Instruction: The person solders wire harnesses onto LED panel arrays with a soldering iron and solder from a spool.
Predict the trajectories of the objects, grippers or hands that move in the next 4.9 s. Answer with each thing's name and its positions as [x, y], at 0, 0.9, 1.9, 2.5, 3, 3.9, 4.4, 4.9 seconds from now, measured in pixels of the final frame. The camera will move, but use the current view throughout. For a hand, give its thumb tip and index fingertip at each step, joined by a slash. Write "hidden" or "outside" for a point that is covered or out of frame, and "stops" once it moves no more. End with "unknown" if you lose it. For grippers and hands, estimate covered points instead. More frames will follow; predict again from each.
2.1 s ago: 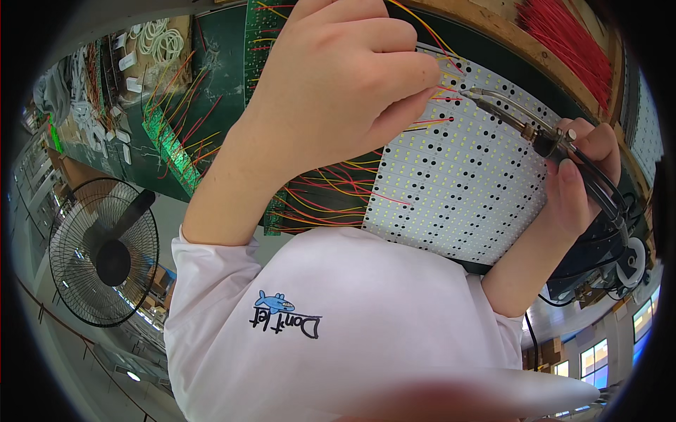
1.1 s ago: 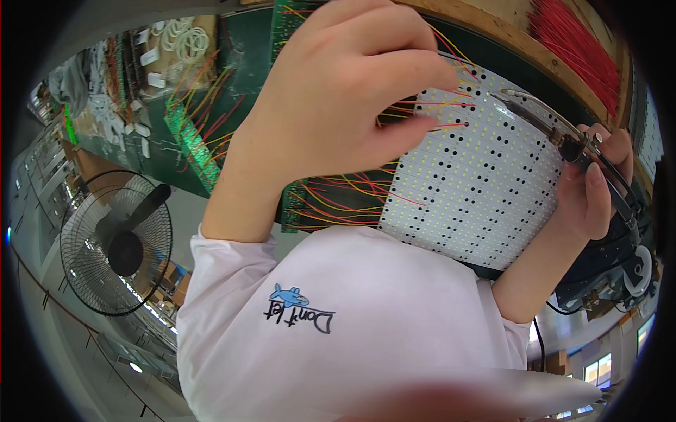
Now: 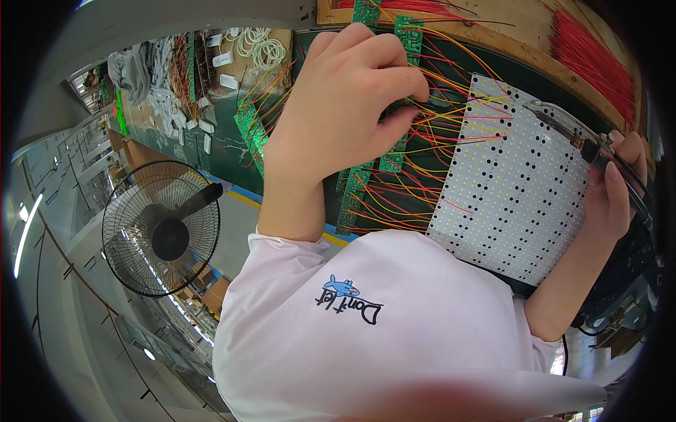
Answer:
soldering iron with solder feed tube: [594, 153] [599, 154] [587, 165] [581, 162] [581, 163] [590, 171] [586, 172] [579, 167]
left hand: [404, 109]/[414, 98] [468, 127]/[475, 121] [475, 121]/[467, 117] [473, 121]/[465, 115] [474, 122]/[465, 116] [485, 129]/[488, 122] [485, 124]/[487, 111] [485, 121]/[486, 110]
right hand: [610, 166]/[614, 163] [617, 168]/[621, 165] [601, 181]/[613, 180] [592, 178]/[611, 180] [593, 178]/[610, 180] [604, 184]/[617, 181] [601, 190]/[612, 182] [591, 185]/[609, 182]

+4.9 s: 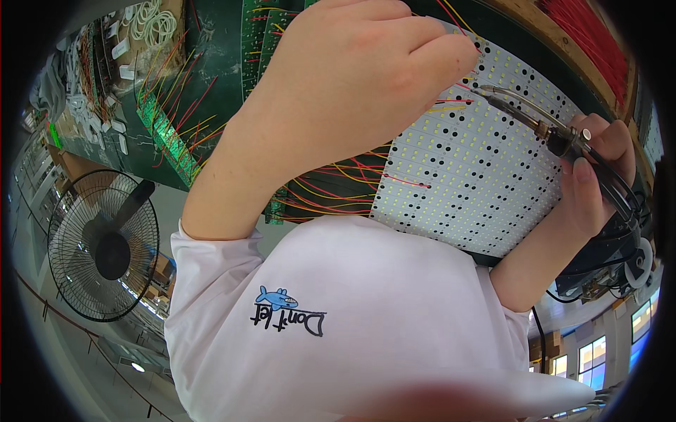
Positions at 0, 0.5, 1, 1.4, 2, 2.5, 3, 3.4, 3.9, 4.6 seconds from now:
soldering iron with solder feed tube: [561, 141] [572, 146] [624, 151] [599, 125] [594, 139] [588, 137] [588, 138] [577, 143] [564, 151] [554, 145]
left hand: [443, 79]/[447, 65] [437, 76]/[444, 62] [371, 71]/[386, 49] [344, 93]/[348, 72] [375, 91]/[373, 79] [377, 90]/[372, 83] [397, 108]/[418, 106] [438, 94]/[448, 84] [439, 90]/[435, 72] [439, 89]/[434, 71]
right hand: [577, 166]/[595, 162] [591, 169]/[602, 163] [637, 177]/[637, 174] [614, 151]/[611, 141] [613, 161]/[611, 154] [610, 157]/[608, 146] [610, 156]/[605, 154] [599, 162]/[601, 159] [581, 170]/[590, 169] [570, 163]/[580, 163]

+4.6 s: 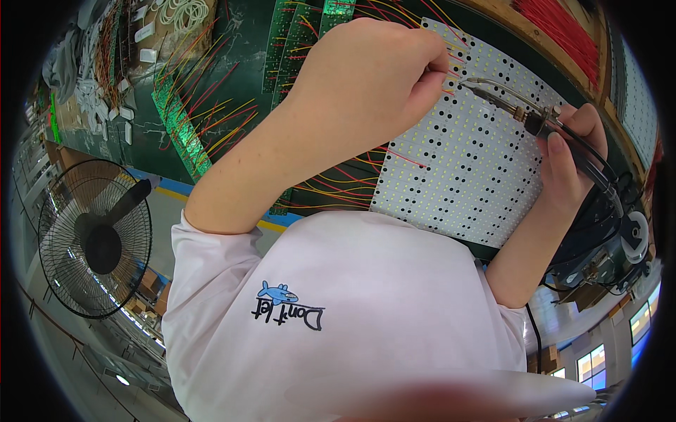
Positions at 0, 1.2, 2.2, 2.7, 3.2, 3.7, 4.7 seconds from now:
soldering iron with solder feed tube: [537, 124] [546, 130] [539, 132] [563, 135] [570, 121] stops
green circuit strip with red and yellow wires: [337, 13] [337, 13] [337, 13] [337, 13] [334, 46] [348, 40] [341, 18]
left hand: [434, 80]/[429, 66] [434, 87]/[433, 75] [434, 86]/[433, 76] [388, 46]/[388, 44] [329, 28]/[301, 26] [344, 16]/[322, 16] [337, 78]/[344, 67]
right hand: [552, 136]/[563, 139] [563, 140]/[574, 146] [555, 144]/[567, 146] [582, 146]/[586, 150] [590, 135]/[589, 136] [591, 131]/[590, 132] [594, 138]/[591, 132]

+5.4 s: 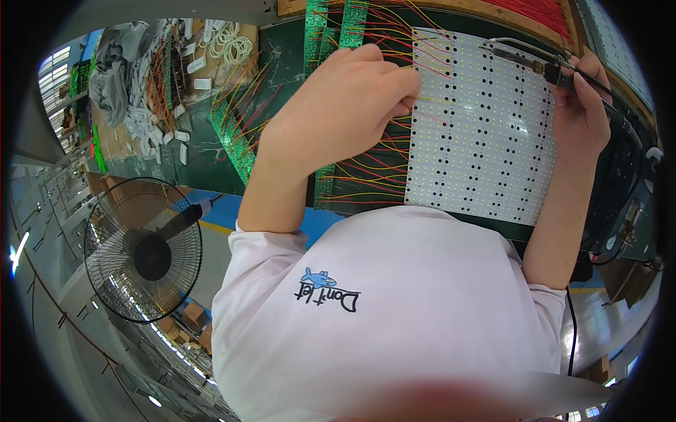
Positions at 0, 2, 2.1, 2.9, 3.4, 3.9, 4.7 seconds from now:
soldering iron with solder feed tube: [556, 75] [525, 101] [527, 101] [538, 105] [538, 109] [529, 109] [522, 108]
left hand: [399, 108]/[403, 99] [420, 83]/[414, 78] [420, 83]/[414, 78] [435, 99]/[439, 85] [438, 101]/[430, 92] [434, 99]/[432, 92] [438, 99]/[437, 93]
right hand: [579, 82]/[573, 78] [540, 107]/[552, 106] [541, 107]/[552, 106] [554, 108]/[564, 111] [555, 111]/[563, 112] [547, 113]/[558, 113] [538, 114]/[552, 112]

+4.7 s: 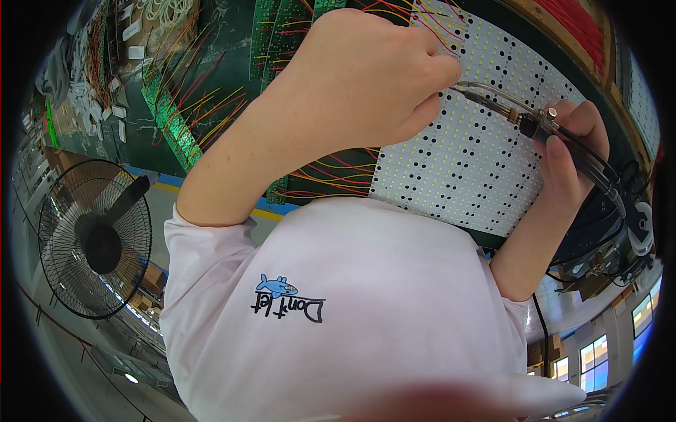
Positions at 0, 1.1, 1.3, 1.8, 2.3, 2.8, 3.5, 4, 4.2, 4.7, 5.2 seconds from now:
soldering iron with solder feed tube: [531, 126] [531, 125] [533, 124] [554, 127] [560, 103] [561, 94] [568, 82] [567, 81] [570, 87] [571, 80] [577, 93]
green circuit strip with red and yellow wires: [172, 118] [172, 118] [172, 118] [172, 118] [172, 118] [172, 118] [172, 118] [182, 96] [180, 101] [168, 108] [167, 110]
green circuit strip with red and yellow wires: [163, 120] [163, 120] [163, 120] [163, 120] [163, 120] [163, 120] [163, 120] [163, 120] [163, 120] [163, 120] [166, 101]
left hand: [432, 90]/[431, 82] [420, 86]/[420, 79] [419, 83]/[419, 77] [408, 50]/[398, 26] [328, 27]/[306, 31] [304, 27]/[288, 34] [176, 117]/[175, 117] [164, 64]/[160, 74] [151, 78]/[152, 90] [201, 136]/[196, 141] [166, 129]/[179, 123]
right hand: [550, 141]/[563, 140] [550, 141]/[561, 141] [553, 140]/[563, 140] [577, 138]/[579, 135] [579, 112]/[583, 114] [582, 104]/[583, 106] [589, 94]/[586, 96] [590, 95]/[588, 96] [592, 98]/[587, 99] [592, 91]/[588, 93] [595, 98]/[593, 97]

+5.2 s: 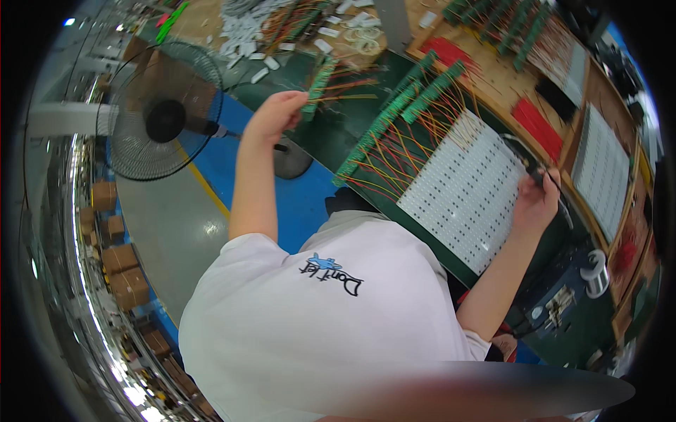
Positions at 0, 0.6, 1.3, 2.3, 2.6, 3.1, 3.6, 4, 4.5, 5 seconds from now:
soldering iron with solder feed tube: [537, 174] [533, 170] [547, 180] [540, 174] [542, 175] [539, 177] [510, 188] [500, 195] [498, 190] [496, 190]
green circuit strip with red and yellow wires: [319, 87] [310, 76] [387, 136] [388, 143] [383, 151] stops
green circuit strip with red and yellow wires: [314, 84] [300, 76] [319, 90] stops
left hand: [304, 96]/[309, 101] [286, 87]/[287, 96] [361, 151]/[354, 151] [401, 115]/[392, 111] [426, 129]/[428, 123] [443, 139]/[449, 136] [441, 141]/[451, 141] [432, 140]/[446, 139] stops
right hand: [548, 175]/[547, 176] [547, 174]/[544, 174] [562, 191]/[560, 187] [554, 184]/[552, 181] [556, 185]/[554, 183] [553, 187]/[550, 186] [519, 191]/[524, 198] [508, 195]/[519, 205] [505, 194]/[518, 202] [501, 193]/[515, 201]

